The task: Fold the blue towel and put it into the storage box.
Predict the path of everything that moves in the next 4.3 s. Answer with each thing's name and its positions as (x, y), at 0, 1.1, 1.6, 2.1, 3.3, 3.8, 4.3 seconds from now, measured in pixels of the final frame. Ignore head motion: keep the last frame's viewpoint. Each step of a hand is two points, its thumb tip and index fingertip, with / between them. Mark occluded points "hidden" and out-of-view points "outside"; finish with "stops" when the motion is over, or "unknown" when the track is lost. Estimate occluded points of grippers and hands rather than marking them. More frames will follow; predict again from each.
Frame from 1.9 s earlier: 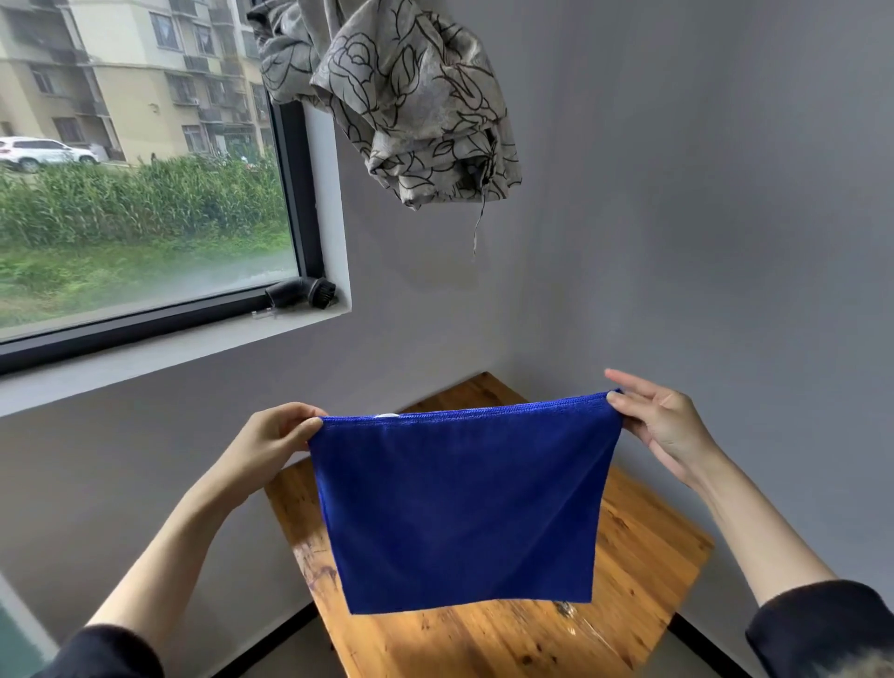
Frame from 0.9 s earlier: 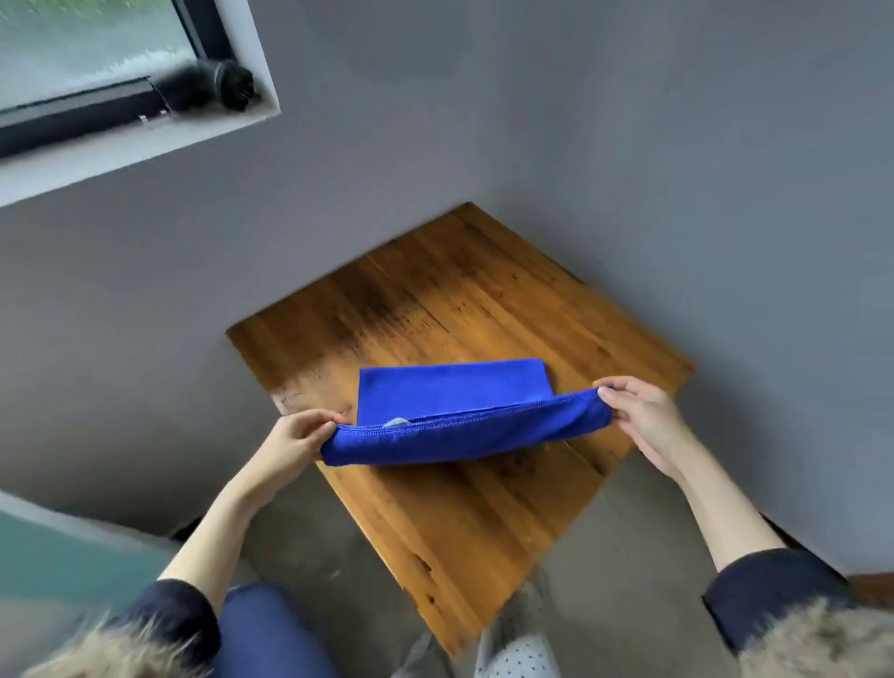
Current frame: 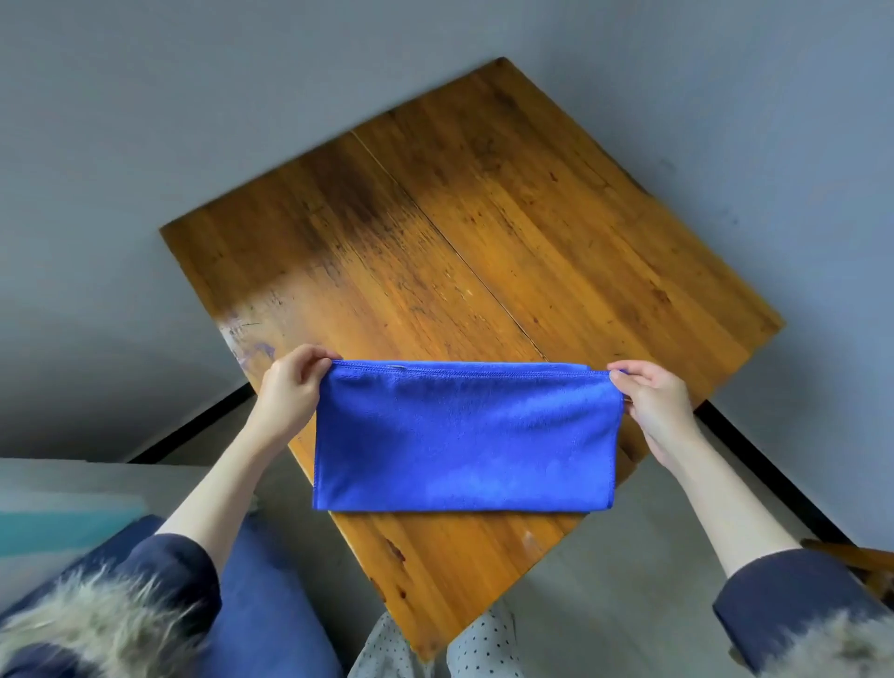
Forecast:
blue towel: (467, 438) (461, 433) (464, 431) (467, 428) (474, 389) (475, 399) (477, 399)
left hand: (322, 358)/(341, 363) (419, 407)/(413, 371) (366, 454)/(363, 418) (337, 481)/(319, 503) (516, 433)/(498, 414) (492, 469)/(507, 463) (502, 473)/(516, 466)
right hand: (612, 376)/(604, 370) (519, 402)/(526, 368) (535, 447)/(546, 411) (413, 507)/(416, 455) (565, 433)/(543, 430) (516, 361)/(532, 377) (528, 372)/(527, 373)

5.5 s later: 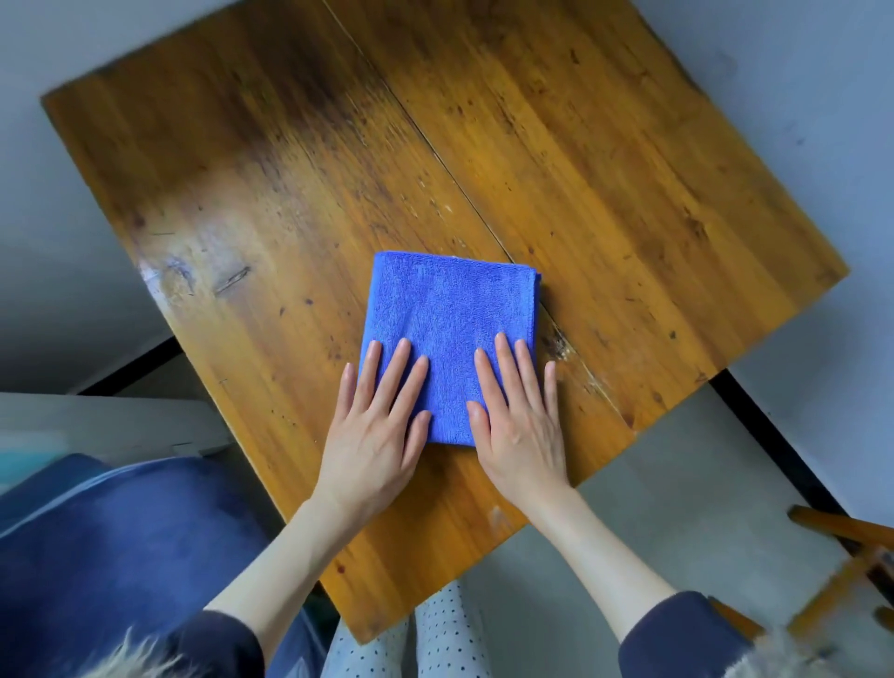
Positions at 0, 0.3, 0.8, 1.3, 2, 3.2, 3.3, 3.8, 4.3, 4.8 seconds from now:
blue towel: (450, 348) (452, 350) (450, 355) (430, 406) outside outside outside outside outside outside
left hand: (425, 411)/(420, 362) (369, 367)/(364, 329) (402, 360)/(381, 327) (367, 424)/(357, 382) outside outside outside outside outside outside
right hand: (473, 400)/(481, 355) (522, 360)/(538, 333) (504, 330)/(511, 354) (488, 392)/(485, 382) outside outside outside outside outside outside

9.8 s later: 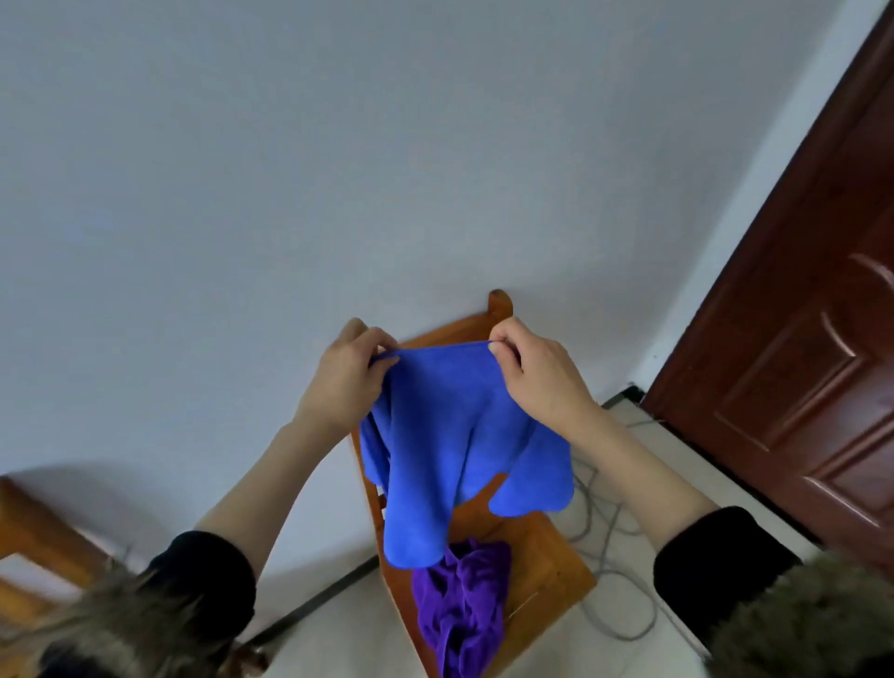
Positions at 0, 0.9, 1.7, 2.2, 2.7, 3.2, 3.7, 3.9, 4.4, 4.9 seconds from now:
blue towel: (454, 426) outside hidden hidden hidden hidden hidden hidden hidden hidden
right hand: (494, 340)/(494, 345) outside unknown

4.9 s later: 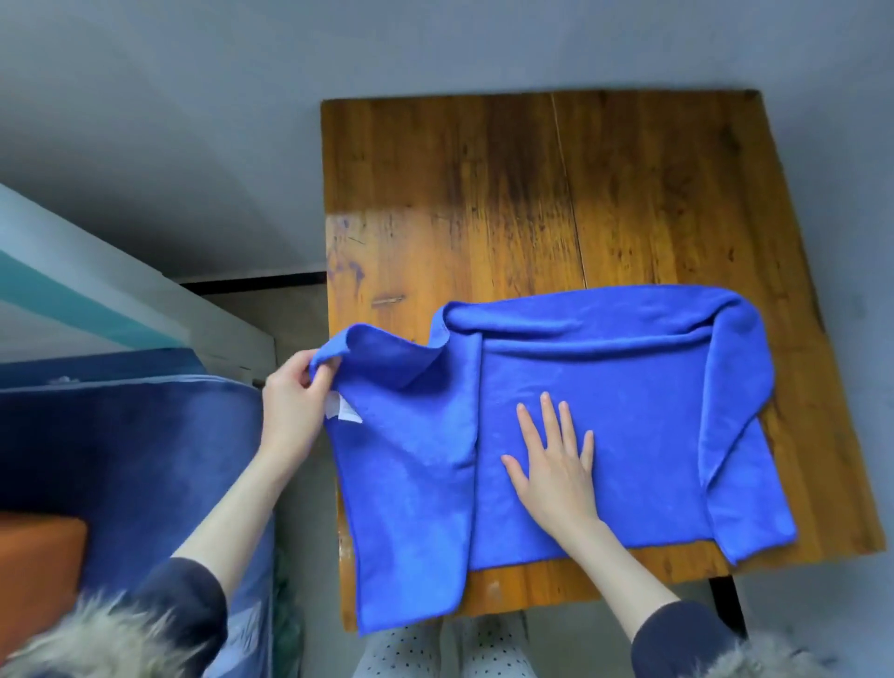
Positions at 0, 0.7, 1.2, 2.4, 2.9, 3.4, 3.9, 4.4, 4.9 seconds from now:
blue towel: (552, 433) (525, 429) (533, 418) (549, 410) (605, 406) (646, 417) (670, 425) (659, 424) (668, 428)
left hand: (330, 358)/(336, 376) (424, 350)/(417, 305) (416, 340)/(411, 300) (628, 438)/(626, 399) (753, 407)/(797, 389) (801, 427)/(798, 420) (790, 364)/(804, 352) (820, 402)/(782, 401) (781, 335)/(781, 342)
right hand: (505, 453)/(523, 402) (516, 350)/(535, 315) (523, 338)/(538, 301) (842, 431)/(835, 432) (834, 449)/(822, 432) (840, 474)/(834, 470) outside outside outside

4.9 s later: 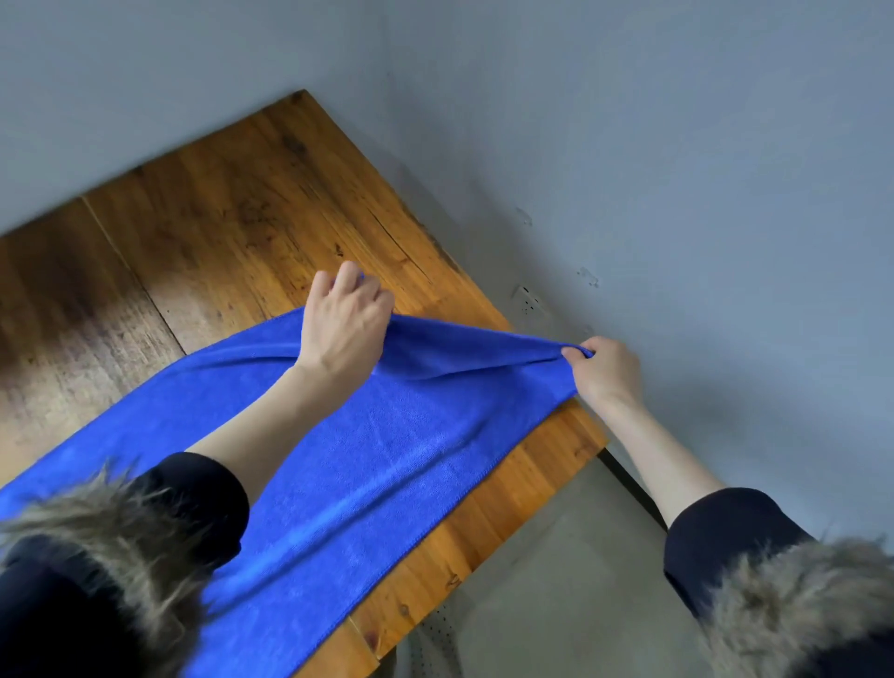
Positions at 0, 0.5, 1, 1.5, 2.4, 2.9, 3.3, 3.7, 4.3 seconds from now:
blue towel: (307, 475) (338, 450) (241, 516) outside (159, 580) (182, 585) (190, 581) (191, 574) (55, 667)
left hand: (361, 319)/(365, 324) (366, 263)/(354, 264) (183, 296)/(228, 275) outside outside/(16, 653) outside outside outside outside
right hand: (572, 346)/(570, 362) (594, 297)/(584, 302) (477, 388)/(469, 393) outside outside/(205, 635) outside outside outside outside

